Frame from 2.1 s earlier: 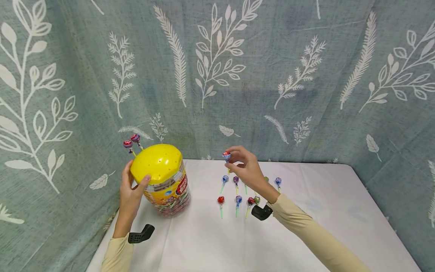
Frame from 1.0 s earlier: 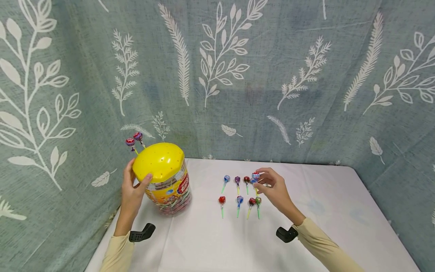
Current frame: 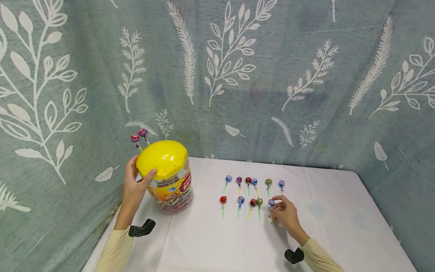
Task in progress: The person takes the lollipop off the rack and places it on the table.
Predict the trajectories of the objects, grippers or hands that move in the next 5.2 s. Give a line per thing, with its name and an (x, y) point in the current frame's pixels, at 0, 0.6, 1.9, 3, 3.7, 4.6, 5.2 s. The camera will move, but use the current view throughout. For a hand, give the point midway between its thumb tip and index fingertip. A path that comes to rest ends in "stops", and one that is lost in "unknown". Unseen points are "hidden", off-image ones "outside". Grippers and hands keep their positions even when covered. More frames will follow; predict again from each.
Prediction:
right hand: (262, 204) (262, 206) (241, 171) (195, 145) (163, 139) (134, 135) (137, 126)

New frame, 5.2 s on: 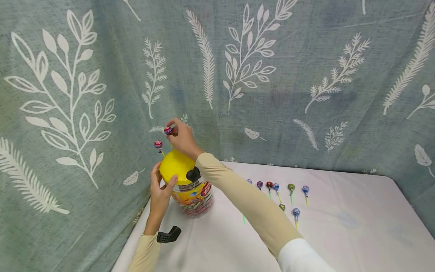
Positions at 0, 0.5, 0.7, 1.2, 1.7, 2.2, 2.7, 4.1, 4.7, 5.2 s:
purple lollipop with yellow stick: (169, 131) (176, 129) (183, 128) (206, 133) (228, 140) (248, 149) (267, 156) (298, 173) (306, 183) (310, 200)
right hand: (159, 132) (168, 129) (174, 128) (197, 132) (218, 140) (238, 148) (256, 155) (287, 173) (295, 182) (299, 198)

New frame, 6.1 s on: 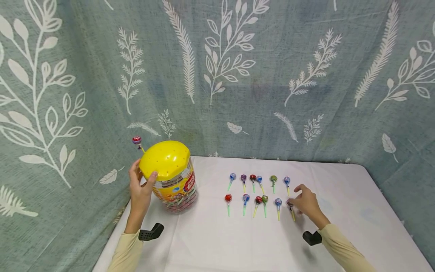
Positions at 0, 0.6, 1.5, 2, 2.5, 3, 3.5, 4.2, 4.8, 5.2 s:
pink and purple lollipop: (137, 141) (137, 141) (137, 141) (137, 141) (137, 141) (138, 141) (137, 135) (158, 125) (177, 128) (187, 129)
right hand: (282, 195) (248, 172) (201, 149) (165, 143) (135, 138) (133, 142) (132, 138) (153, 127) (170, 129) (181, 131)

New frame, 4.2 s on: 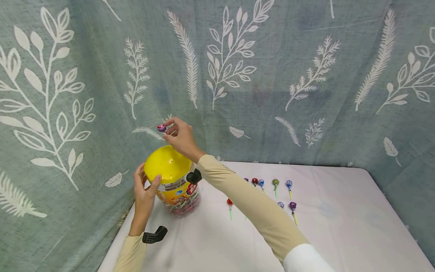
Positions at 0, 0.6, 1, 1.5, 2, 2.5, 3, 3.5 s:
pink and purple lollipop: (162, 128) (180, 131) (190, 132) (209, 137) (235, 143) (262, 150) (285, 159) (297, 170)
right hand: (157, 131) (174, 133) (184, 135) (204, 139) (228, 145) (255, 152) (277, 160) (288, 170)

